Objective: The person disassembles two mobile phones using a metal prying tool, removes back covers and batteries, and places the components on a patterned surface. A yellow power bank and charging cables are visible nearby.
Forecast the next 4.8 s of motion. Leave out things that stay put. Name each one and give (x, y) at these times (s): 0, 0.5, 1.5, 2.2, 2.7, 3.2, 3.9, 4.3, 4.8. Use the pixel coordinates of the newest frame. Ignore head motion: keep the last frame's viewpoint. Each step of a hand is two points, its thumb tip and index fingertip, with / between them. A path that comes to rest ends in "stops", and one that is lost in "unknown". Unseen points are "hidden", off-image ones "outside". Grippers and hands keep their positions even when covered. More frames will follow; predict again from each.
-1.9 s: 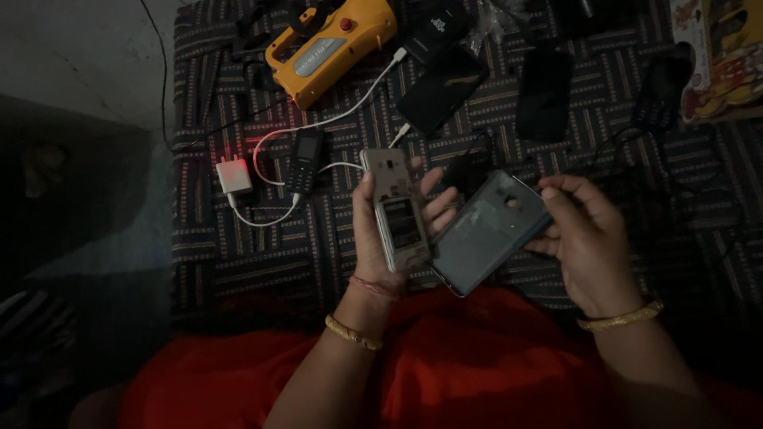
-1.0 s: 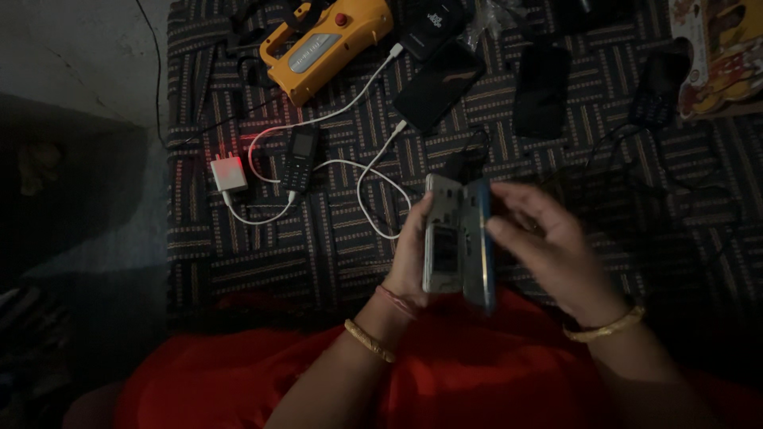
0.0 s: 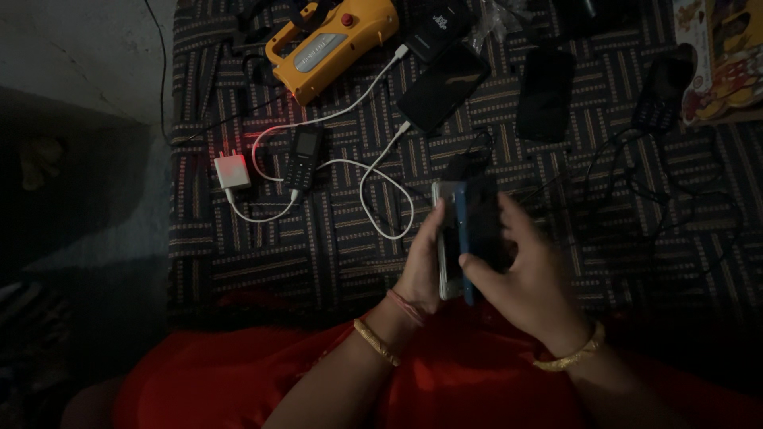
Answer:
white Samsung smartphone body: (448, 240) (454, 243) (461, 224) (459, 226) (462, 233) (457, 232) (348, 176) (402, 204) (430, 230)
grey phone back cover: hidden hidden (515, 226) (509, 234) (512, 232) (517, 230) (456, 186) (495, 213) (501, 214)
blue phone case: (480, 238) (502, 220) (527, 224) (521, 229) (528, 225) (540, 225) (554, 222) (491, 197) (491, 197)
left hand: (436, 199)/(478, 207) (431, 199)/(475, 202) (485, 254)/(482, 184) (468, 261)/(474, 190) (466, 266)/(469, 196) (467, 268)/(480, 197) (368, 203)/(392, 153) (422, 213)/(439, 167) (391, 177)/(448, 173)
right hand: (467, 259)/(494, 189) (484, 250)/(515, 185) (544, 222)/(501, 206) (534, 225)/(501, 195) (536, 214)/(495, 205) (557, 216)/(518, 223) (579, 203)/(528, 213) (543, 187)/(494, 185) (504, 232)/(492, 190)

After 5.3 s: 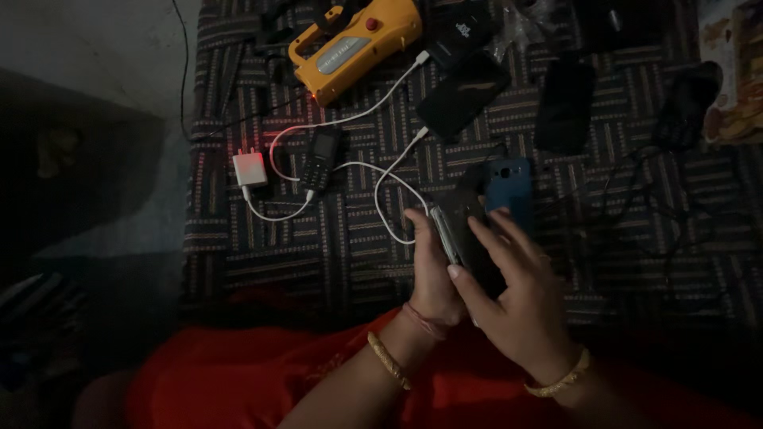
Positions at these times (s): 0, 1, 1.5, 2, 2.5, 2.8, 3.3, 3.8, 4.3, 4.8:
white Samsung smartphone body: (447, 242) (430, 237) (428, 237) (434, 236) (443, 231) (440, 224) (446, 216) (400, 186) (391, 183) (417, 185)
grey phone back cover: (470, 241) (433, 234) (432, 234) (437, 234) (446, 227) (443, 222) (449, 214) (402, 183) (393, 180) (420, 183)
blue phone case: (510, 197) (510, 197) (510, 197) (510, 197) (510, 197) (510, 197) (510, 197) (511, 203) (547, 189) (646, 185)
left hand: (404, 209)/(489, 202) (382, 188)/(431, 177) (378, 188)/(430, 176) (382, 185)/(434, 175) (401, 182)/(447, 172) (388, 180)/(440, 178) (414, 179)/(450, 172) (344, 174)/(412, 148) (336, 168)/(398, 142) (372, 165)/(432, 151)
right hand: (453, 268)/(475, 218) (519, 228)/(507, 210) (479, 264)/(467, 267) (473, 273)/(456, 260) (461, 276)/(455, 264) (483, 249)/(463, 256) (495, 244)/(471, 250) (505, 215)/(533, 191) (547, 195)/(555, 179) (545, 185)/(559, 156)

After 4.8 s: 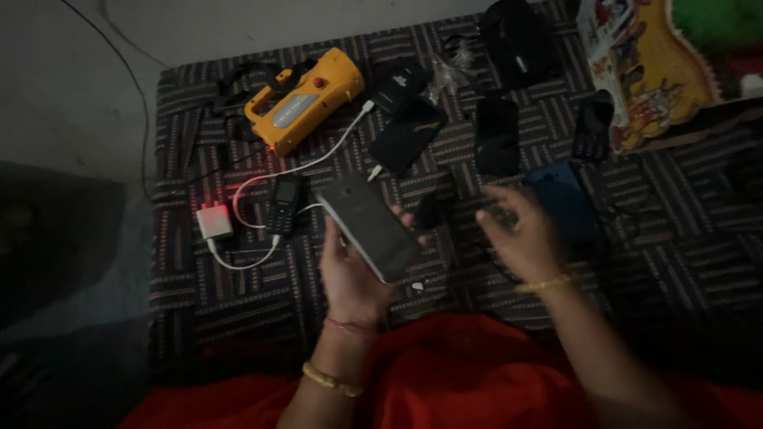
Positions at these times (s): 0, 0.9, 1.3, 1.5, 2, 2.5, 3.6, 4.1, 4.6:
white Samsung smartphone body: (367, 229) (420, 255) (405, 241) (406, 248) (405, 250) (417, 262) (417, 266) (417, 267) (436, 280)
grey phone back cover: (370, 226) (426, 249) (410, 238) (409, 246) (408, 249) (420, 260) (420, 264) (420, 266) (439, 279)
long metal tweezers (prying tool): hidden hidden hidden hidden (536, 226) (506, 288) (505, 299) (525, 287) (529, 280)
left hand: (325, 216)/(377, 198) (397, 225)/(437, 227) (373, 214)/(426, 220) (374, 220)/(406, 213) (377, 226)/(400, 210) (392, 233)/(410, 214) (393, 236)/(406, 207) (395, 238)/(405, 236) (423, 255)/(431, 222)
right hand: (480, 216)/(487, 191) (431, 270)/(430, 237) (497, 240)/(493, 221) (493, 228)/(488, 217) (515, 228)/(525, 214) (471, 270)/(491, 265) (464, 286)/(484, 282) (483, 267)/(502, 262) (488, 261)/(511, 258)

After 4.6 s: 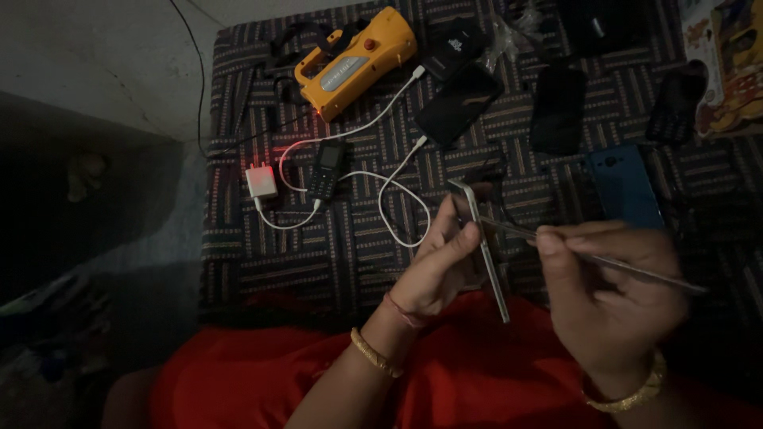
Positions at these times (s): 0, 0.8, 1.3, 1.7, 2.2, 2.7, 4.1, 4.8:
white Samsung smartphone body: (485, 250) (474, 252) (473, 230) (475, 231) (475, 228) (480, 234) (497, 258) (458, 225)
long metal tweezers (prying tool): (596, 257) (633, 256) (644, 233) (642, 231) (641, 231) (628, 216) (673, 211) (682, 200)
left hand: (475, 221)/(485, 189) (499, 248)/(488, 187) (514, 272)/(497, 193) (514, 271)/(492, 192) (509, 264)/(487, 187) (500, 261)/(482, 187) (507, 281)/(516, 199) (504, 248)/(460, 154)
right hand: (548, 232)/(577, 230) (568, 224)/(592, 221) (609, 226)/(630, 204) (602, 229)/(617, 212) (601, 226)/(616, 212) (570, 222)/(588, 203) (636, 190)/(645, 183) (624, 187)/(639, 175)

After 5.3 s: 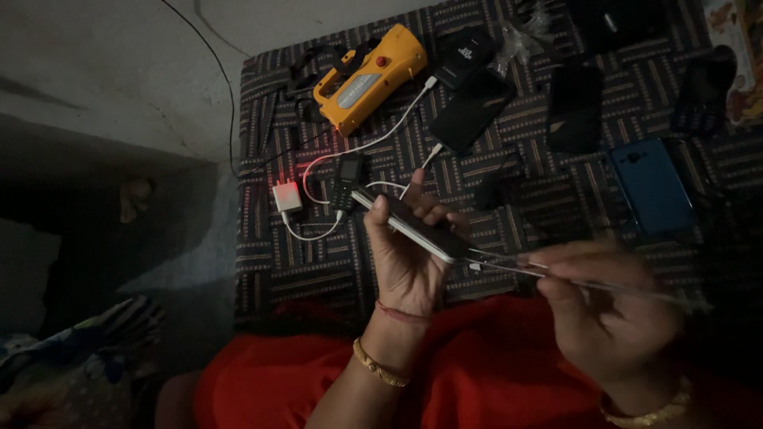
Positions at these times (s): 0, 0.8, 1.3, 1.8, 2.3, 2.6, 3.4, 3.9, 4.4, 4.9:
white Samsung smartphone body: (408, 228) (409, 231) (403, 231) (404, 232) (413, 234) (426, 229) (448, 229) (459, 235) stops
grey phone back cover: (412, 223) (413, 226) (407, 227) (408, 229) (416, 230) (430, 225) (452, 227) (462, 234) stops
long metal tweezers (prying tool): (584, 281) (572, 299) (582, 289) (567, 295) (575, 269) (563, 217) (538, 220) (522, 222) stops
left hand: (381, 198)/(418, 177) (381, 202)/(425, 175) (369, 202)/(418, 175) (364, 201)/(419, 171) (371, 202)/(434, 167) (402, 197)/(437, 179) (440, 201)/(442, 196) (453, 208)/(455, 189) (462, 212)/(467, 193) (454, 208)/(465, 189)
right hand: (548, 277)/(557, 260) (531, 287)/(541, 272) (541, 280)/(548, 270) (522, 287)/(531, 278) (534, 266)/(540, 252) (549, 209)/(557, 190) (496, 247)/(485, 230) (486, 259)/(472, 247) (484, 261)/(474, 247) (492, 252)/(477, 243)

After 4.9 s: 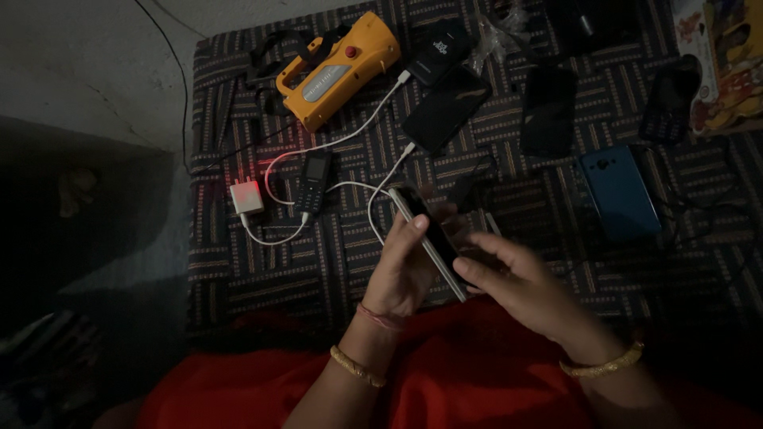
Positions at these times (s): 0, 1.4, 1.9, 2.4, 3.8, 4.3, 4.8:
white Samsung smartphone body: (429, 243) (402, 249) (397, 249) (398, 248) (402, 229) (413, 225) (434, 238)
grey phone back cover: (436, 240) (454, 214) (452, 212) (445, 211) (516, 181) stops
long metal tweezers (prying tool): (494, 226) (494, 226) (494, 226) hidden (498, 238) (520, 234) (562, 227)
left hand: (421, 215)/(434, 192) (349, 206)/(418, 189) (327, 213)/(407, 187) (332, 212)/(407, 188) (339, 205)/(394, 172) (350, 203)/(414, 173) (377, 206)/(450, 187)
right hand: (461, 260)/(446, 249) (494, 226)/(476, 224) (514, 216)/(512, 204) (488, 229)/(491, 211) (502, 263)/(514, 257) (517, 219)/(513, 218) (548, 225)/(541, 244)

